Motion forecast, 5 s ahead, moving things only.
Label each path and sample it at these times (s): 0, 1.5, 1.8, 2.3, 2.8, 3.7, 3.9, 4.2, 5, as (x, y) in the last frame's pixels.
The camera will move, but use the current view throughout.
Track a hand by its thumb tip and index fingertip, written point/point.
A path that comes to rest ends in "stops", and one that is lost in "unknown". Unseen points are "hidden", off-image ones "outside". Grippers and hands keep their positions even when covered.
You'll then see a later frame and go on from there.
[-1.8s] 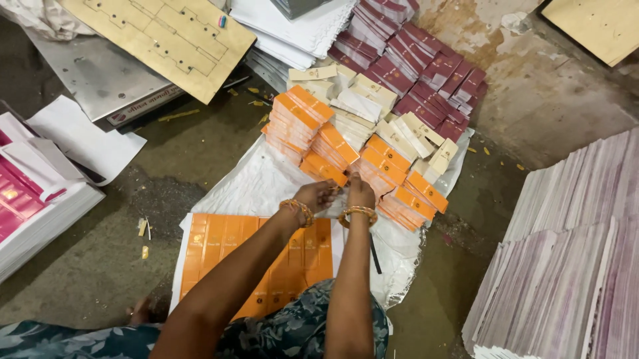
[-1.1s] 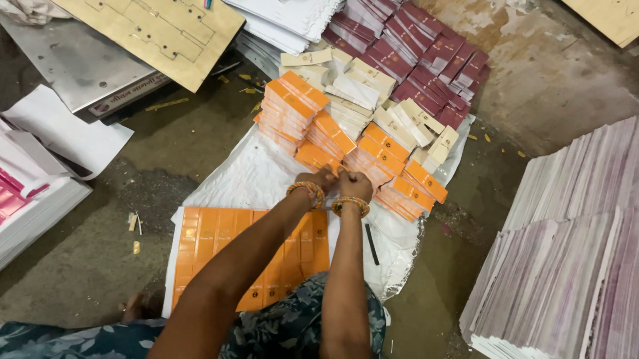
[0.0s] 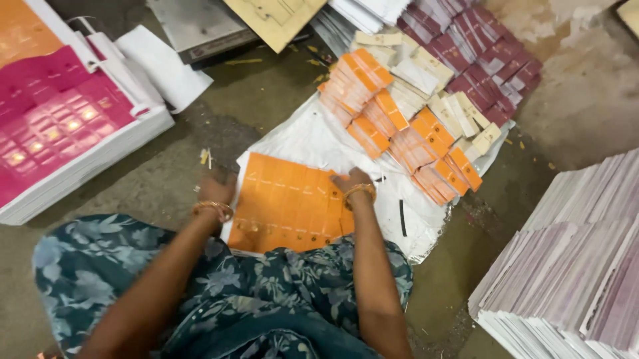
bundle of orange card strips: hidden (247, 184) (247, 183) (246, 191) (241, 191) (235, 198) (232, 196) (229, 197) (342, 133)
left hand: (235, 176)/(222, 174) (238, 160)/(241, 184) (239, 159)/(244, 184) (242, 167)/(249, 179) (232, 166)/(246, 183) (209, 187)/(209, 187) (253, 244)/(251, 244) (269, 233)/(275, 222) (266, 227)/(272, 219)
right hand: (333, 178)/(351, 173) (244, 154)/(256, 170) (249, 151)/(255, 169) (252, 158)/(259, 174) (229, 175)/(244, 175) (236, 187)/(245, 189) (226, 187)/(232, 185) (224, 190)/(231, 184) (355, 134)/(355, 136)

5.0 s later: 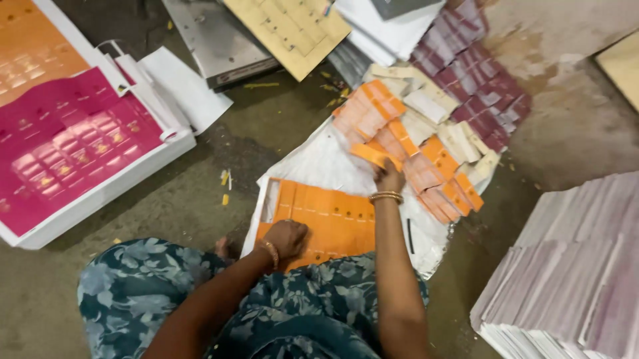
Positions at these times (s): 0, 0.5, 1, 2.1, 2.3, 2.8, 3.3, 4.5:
bundle of orange card strips: (375, 157) (387, 159) (386, 161) stops
left hand: (302, 243)/(307, 236) (305, 209)/(279, 192) (304, 207)/(286, 208) (289, 179)/(281, 191) (290, 175)/(286, 187) (291, 178)/(289, 203) (296, 180)/(293, 205) (284, 197)/(287, 202)
right hand: (386, 158)/(386, 160) (407, 164)/(413, 180) (404, 168)/(395, 175) (317, 184)/(317, 196) (320, 183)/(319, 196) (313, 179)/(310, 196) (314, 183)/(310, 195) (301, 207)/(302, 203)

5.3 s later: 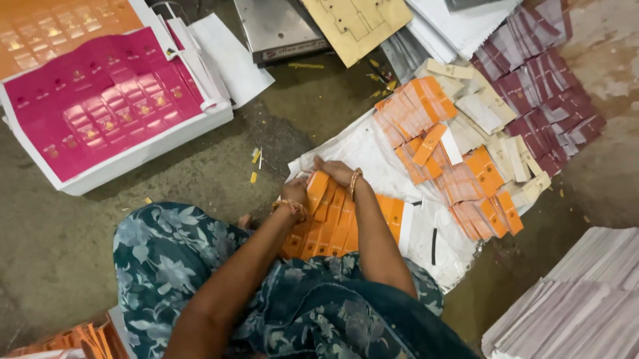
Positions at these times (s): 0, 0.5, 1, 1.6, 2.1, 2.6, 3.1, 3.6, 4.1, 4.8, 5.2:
bundle of orange card strips: (316, 191) (315, 179) (311, 186) (310, 189) (309, 185) (281, 172) (315, 164) (386, 162) (424, 154) (419, 182) (425, 170)
left hand: (309, 181)/(312, 182) (316, 185)/(309, 169) (319, 181)/(305, 181) (316, 186)/(310, 178) (312, 192)/(312, 179) (286, 171)/(281, 165) (320, 155)/(319, 151) (376, 155)/(369, 161) (407, 143)/(405, 155) (409, 191)/(399, 177) (392, 135)/(378, 147)
right hand: (314, 158)/(311, 177) (316, 147)/(309, 167) (310, 159)/(306, 169) (306, 171)/(310, 174) (303, 167)/(315, 178) (315, 162)/(325, 154) (315, 186)/(325, 165) (400, 179)/(399, 175) (422, 171)/(433, 163) (427, 180)/(424, 174) (439, 181)/(438, 181)

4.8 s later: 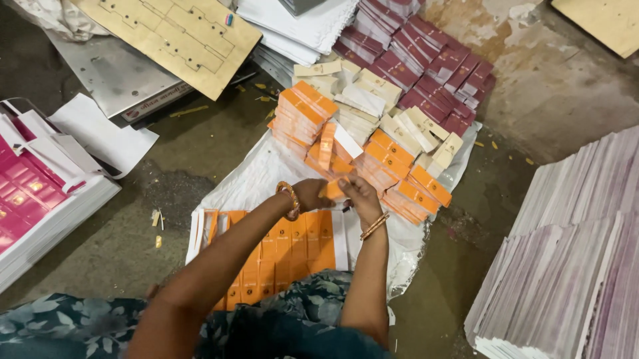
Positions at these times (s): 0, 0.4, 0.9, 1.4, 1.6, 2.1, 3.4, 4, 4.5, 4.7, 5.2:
bundle of orange card strips: (335, 188) (344, 174) (346, 171) (348, 172) (347, 174) (340, 166) (344, 158) (343, 167) (343, 167) (343, 167) hidden
orange card strip: (326, 146) (326, 146) (322, 152) (323, 178) (329, 166) (333, 164) hidden hidden hidden hidden hidden
thin bunch of orange card strips: hidden hidden hidden hidden hidden (330, 205) (330, 205) (339, 220) (356, 200) (358, 183) (358, 172)
left hand: (333, 200)/(323, 190) (305, 152)/(301, 167) (314, 168)/(314, 177) (321, 197)/(324, 201) (335, 187)/(336, 192) (338, 178)/(341, 186) (323, 153)/(317, 169) (312, 215)/(309, 198) (328, 193)/(324, 185) (332, 179)/(325, 168) (327, 170)/(315, 171)
right hand: (343, 183)/(341, 178) (363, 179)/(364, 179) (366, 180)/(366, 181) (357, 174)/(363, 173) (359, 172)/(362, 173) (358, 175)/(360, 180) (352, 191)/(358, 196) (339, 218)/(354, 206) (352, 204)/(354, 191) (361, 190)/(361, 191) (359, 179)/(364, 194)

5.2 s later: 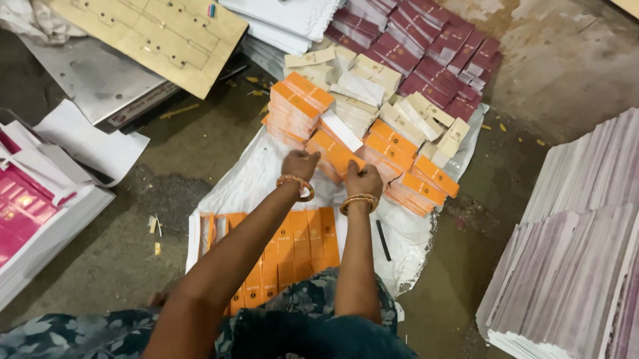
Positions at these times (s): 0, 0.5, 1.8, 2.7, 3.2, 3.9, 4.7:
thin bunch of orange card strips: (339, 154) (330, 152) (317, 166) stops
bundle of orange card strips: hidden hidden (224, 241) (228, 245) (225, 248) (234, 249) (232, 250)
left hand: (319, 155)/(308, 157) (341, 175)/(331, 176) (241, 250)/(208, 242) (209, 221)/(227, 247) (198, 227)/(222, 239) (226, 227)/(233, 233) (226, 234)/(242, 234)
right hand: (351, 162)/(358, 176) (353, 163)/(359, 171) (241, 227)/(244, 221) (232, 215)/(245, 229) (232, 218)/(243, 229) (228, 215)/(236, 231) (221, 263)/(224, 256)

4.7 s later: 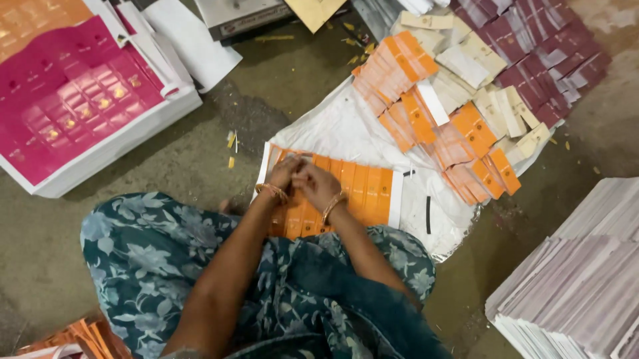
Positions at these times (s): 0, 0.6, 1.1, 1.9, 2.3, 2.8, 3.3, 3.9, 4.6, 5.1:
bundle of orange card strips: (300, 176) (306, 186) (301, 189) (301, 170) (318, 179) (346, 177) (397, 171) (385, 166) (379, 167) (302, 170)
left hand: (293, 161)/(306, 165) (295, 183)/(295, 189) (312, 237)/(332, 234) (307, 241)/(334, 233) (320, 237)/(337, 230) (314, 242)/(337, 232) (334, 227)/(342, 207) (376, 180)/(368, 166) (366, 175)/(364, 141) (308, 155)/(313, 156)
right hand: (297, 181)/(301, 176) (301, 190)/(309, 183) (298, 195)/(299, 184) (300, 162)/(305, 171) (326, 170)/(322, 183) (374, 163)/(364, 164) (417, 170)/(408, 158) (393, 170)/(385, 170) (390, 180)/(393, 166) (324, 188)/(324, 181)

